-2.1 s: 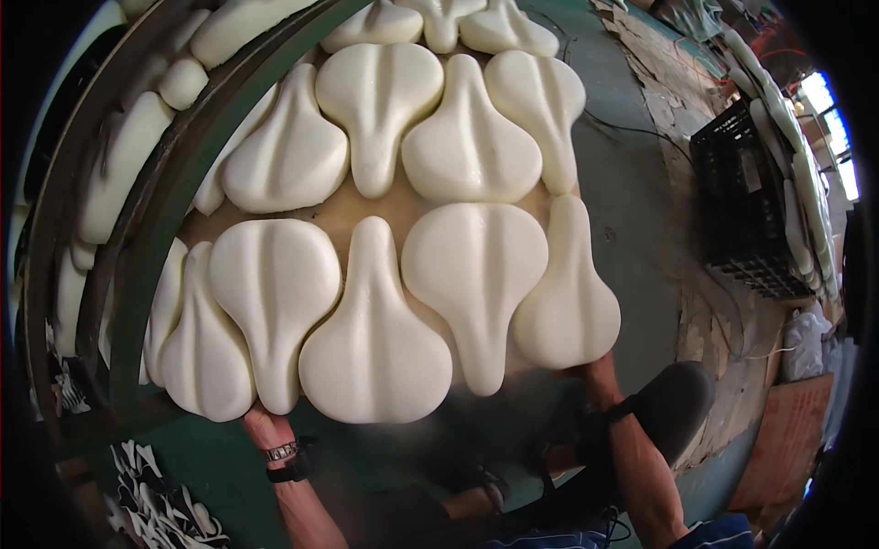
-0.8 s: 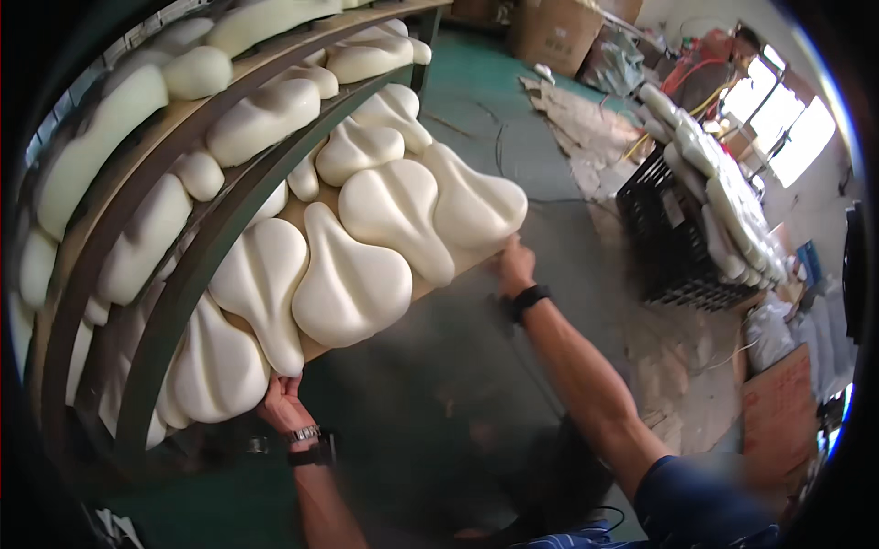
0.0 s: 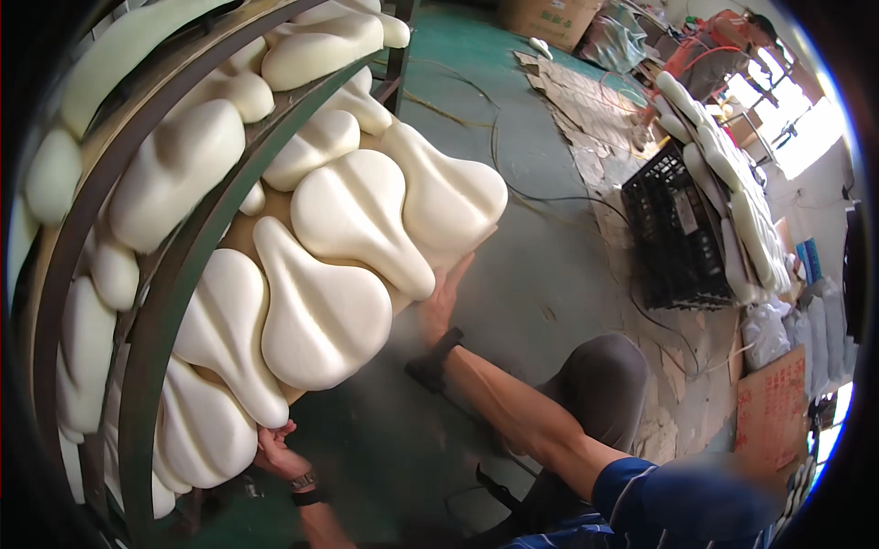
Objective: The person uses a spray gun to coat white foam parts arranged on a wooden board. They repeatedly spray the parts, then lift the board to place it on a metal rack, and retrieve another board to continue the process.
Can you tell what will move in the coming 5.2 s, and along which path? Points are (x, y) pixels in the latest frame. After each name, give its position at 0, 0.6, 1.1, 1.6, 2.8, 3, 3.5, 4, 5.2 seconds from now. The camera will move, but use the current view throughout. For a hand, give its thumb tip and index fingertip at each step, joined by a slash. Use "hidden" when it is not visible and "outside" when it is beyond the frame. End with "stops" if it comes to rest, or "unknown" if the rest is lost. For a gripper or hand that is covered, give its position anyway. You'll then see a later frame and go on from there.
wooden board of white foam saddles: (268, 220) (246, 247) (209, 336) (228, 255) (228, 255) (228, 255) hidden hidden hidden
left hand: (259, 423)/(263, 413) (288, 333)/(297, 347) (303, 531)/(305, 548) outside outside outside (760, 439)/(756, 434) (775, 391)/(773, 392) (814, 307)/(813, 313)
right hand: (444, 267)/(477, 253) (368, 136)/(384, 127) (367, 119)/(378, 119) (437, 214)/(432, 215) (765, 430)/(756, 432) (786, 441)/(778, 443) (796, 447)/(793, 447) (778, 463)/(772, 467) (782, 314)/(779, 317)

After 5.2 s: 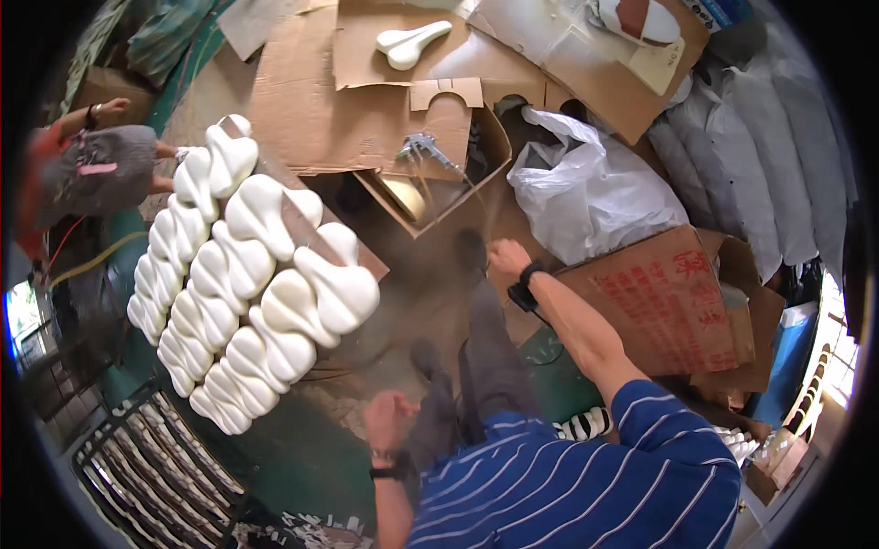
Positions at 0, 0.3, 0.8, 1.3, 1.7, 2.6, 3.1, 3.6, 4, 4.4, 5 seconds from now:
metal spray gun with green nozzle: (423, 148) (423, 148) (436, 150) (475, 423) outside outside outside outside outside outside outside
yellow spray gun hose: (426, 192) (426, 192) (426, 192) (402, 430) (407, 543) (392, 471) (375, 462) (381, 473) stops
left hand: (390, 396)/(402, 399) (432, 404)/(438, 406) (447, 406)/(450, 404) (434, 438)/(390, 413) (469, 494)/(465, 473) (383, 462)/(383, 464) (390, 443)/(385, 447) (395, 446)/(387, 448) (398, 448)/(390, 449) (404, 449)/(397, 451) (408, 451)/(402, 453)
right hand: (491, 252)/(492, 252) (453, 165)/(461, 163) (452, 170)/(458, 163) (485, 427)/(484, 425) outside outside/(389, 548) (445, 537)/(388, 531) outside outside/(384, 547) outside/(361, 546) (395, 545)/(335, 536)

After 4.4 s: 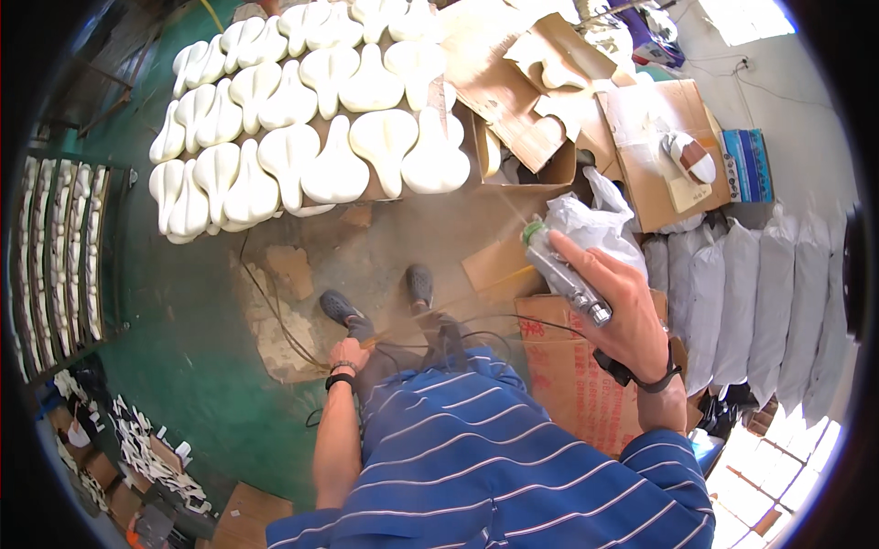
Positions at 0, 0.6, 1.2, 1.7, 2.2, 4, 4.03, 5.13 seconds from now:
metal spray gun with green nozzle: (563, 272) (502, 279) (460, 288) (303, 326) (320, 353) (153, 328) (147, 325) (169, 364)
yellow spray gun hose: (387, 334) (378, 338) (346, 333) (285, 326) (283, 363) (204, 346) (203, 347) (205, 361)
left hand: (373, 345)/(357, 349) (370, 354)/(355, 358) (349, 346)/(335, 349) (292, 351)/(281, 353) (293, 365)/(284, 368) (229, 350)/(223, 348) (228, 350)/(222, 348) (236, 369)/(229, 372)
right hand: (574, 309)/(554, 242) (537, 300)/(494, 240) (487, 317)/(445, 251) (340, 347)/(284, 284) (356, 374)/(303, 324) (171, 353)/(138, 301) (164, 350)/(132, 299) (191, 385)/(154, 341)

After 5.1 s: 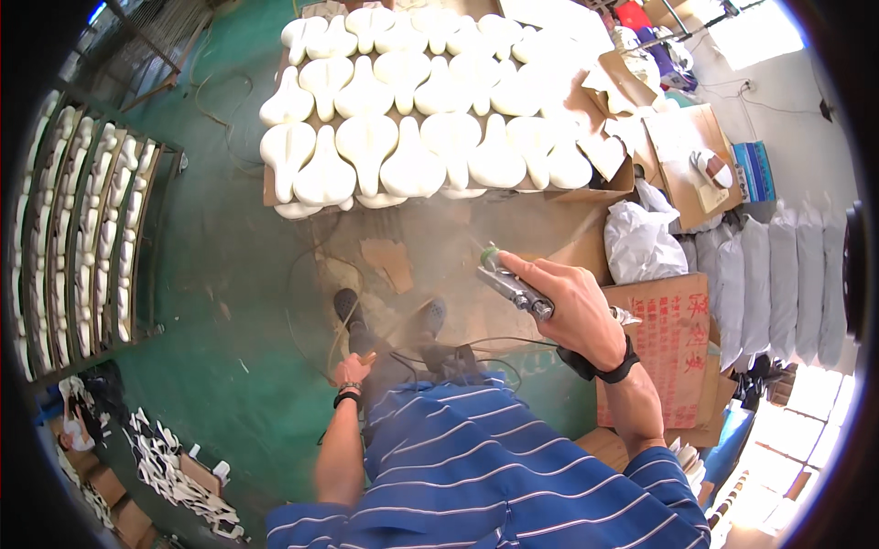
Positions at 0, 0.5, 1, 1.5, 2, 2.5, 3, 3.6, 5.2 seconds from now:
wooden board of white foam saddles: (423, 91) (423, 91) (423, 91) (423, 91) (423, 91) (423, 91) (423, 91) (423, 91) (410, 128)
metal spray gun with green nozzle: (512, 285) (299, 228) (242, 203) (165, 238) (163, 233) (138, 243) (166, 231) (202, 198) (608, 139)
yellow spray gun hose: (391, 334) (339, 324) (319, 324) (289, 316) (285, 320) (269, 320) (260, 334) (284, 314) (599, 170)
left hand: (374, 357)/(360, 362) (335, 340)/(324, 339) (326, 342)/(314, 344) (307, 335)/(296, 338) (304, 341)/(294, 343) (287, 345)/(277, 353) (279, 366)/(273, 374) (298, 346)/(289, 352) (484, 236)/(473, 229)
right hand: (541, 304)/(507, 254) (433, 269)/(389, 209) (387, 246)/(345, 187) (316, 261)/(269, 217) (311, 263)/(269, 215) (269, 270)/(231, 218) (257, 236)/(228, 205) (292, 224)/(263, 186) (581, 168)/(567, 172)

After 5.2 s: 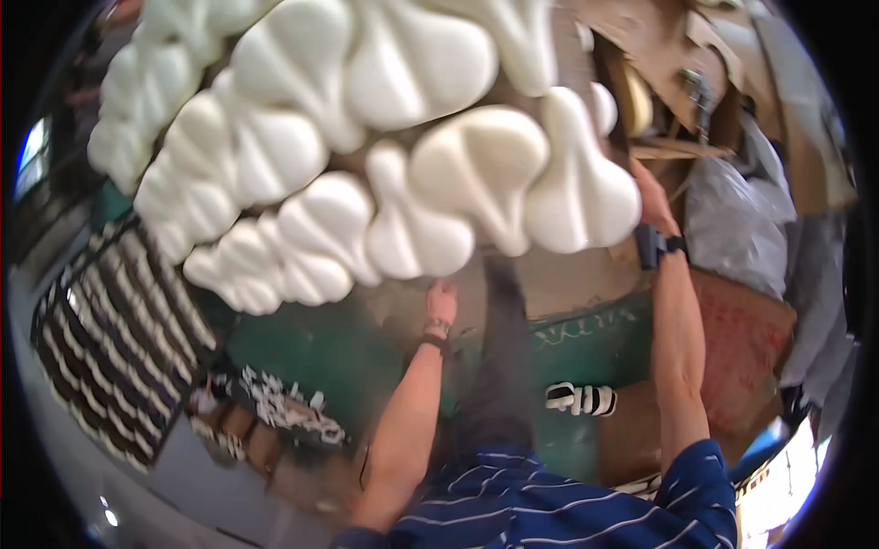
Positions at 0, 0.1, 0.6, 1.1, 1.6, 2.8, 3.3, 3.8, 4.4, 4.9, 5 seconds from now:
wooden board of white foam saddles: (316, 137) (326, 134) (310, 94) (231, 164) (228, 232) (217, 267) (232, 268) (224, 267) (219, 247) (216, 239) (229, 217)
left hand: (450, 290)/(440, 272) (403, 291)/(408, 277) (342, 304)/(338, 290) (294, 326)/(291, 315) (276, 332)/(282, 325) (247, 344)/(250, 338) (263, 334)/(266, 332) (253, 340)/(258, 337) (249, 327)/(250, 322) (237, 330)/(241, 326) (236, 338)/(240, 337)
right hand: (630, 159)/(600, 163) (651, 188)/(639, 184) (653, 223)/(646, 212) (373, 403)/(368, 384) (287, 376)/(283, 362) (254, 402)/(256, 392) (264, 404)/(270, 396) (260, 402)/(263, 394) (250, 373)/(252, 366) (251, 346)/(255, 339) (258, 341)/(262, 332)

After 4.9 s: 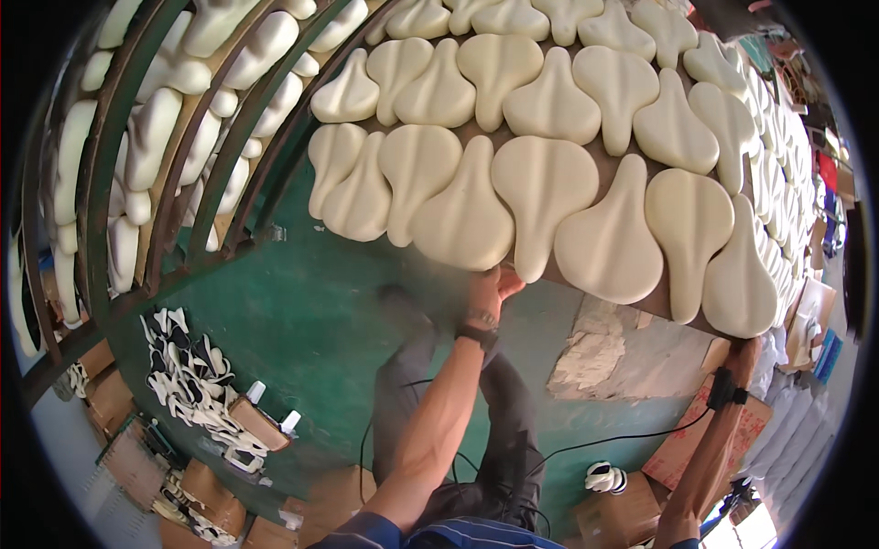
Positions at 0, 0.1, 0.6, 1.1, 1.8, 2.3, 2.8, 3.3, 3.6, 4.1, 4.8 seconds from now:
wooden board of white foam saddles: (549, 107) (547, 106) (499, 95) (537, 76) (533, 122) (569, 143) (569, 145) (495, 149) (478, 168) (445, 164) (415, 146)
left hand: (499, 263)/(504, 262) (491, 277)/(496, 281) (310, 118)/(306, 107) (329, 228)/(339, 227) (412, 243)/(412, 230) (414, 238)/(419, 227) (430, 235)/(437, 225) (368, 235)/(375, 224) (351, 220)/(357, 210) (352, 207)/(360, 200) (294, 215)/(298, 207)
right hand: (751, 325)/(746, 319) (751, 324)/(746, 316) (739, 322)/(737, 313) (729, 339)/(730, 330) (701, 323)/(702, 311) (688, 312)/(688, 307) (679, 309)/(676, 303) (630, 369)/(630, 357) (588, 369)/(590, 356) (561, 360)/(556, 345) (527, 303)/(520, 292)

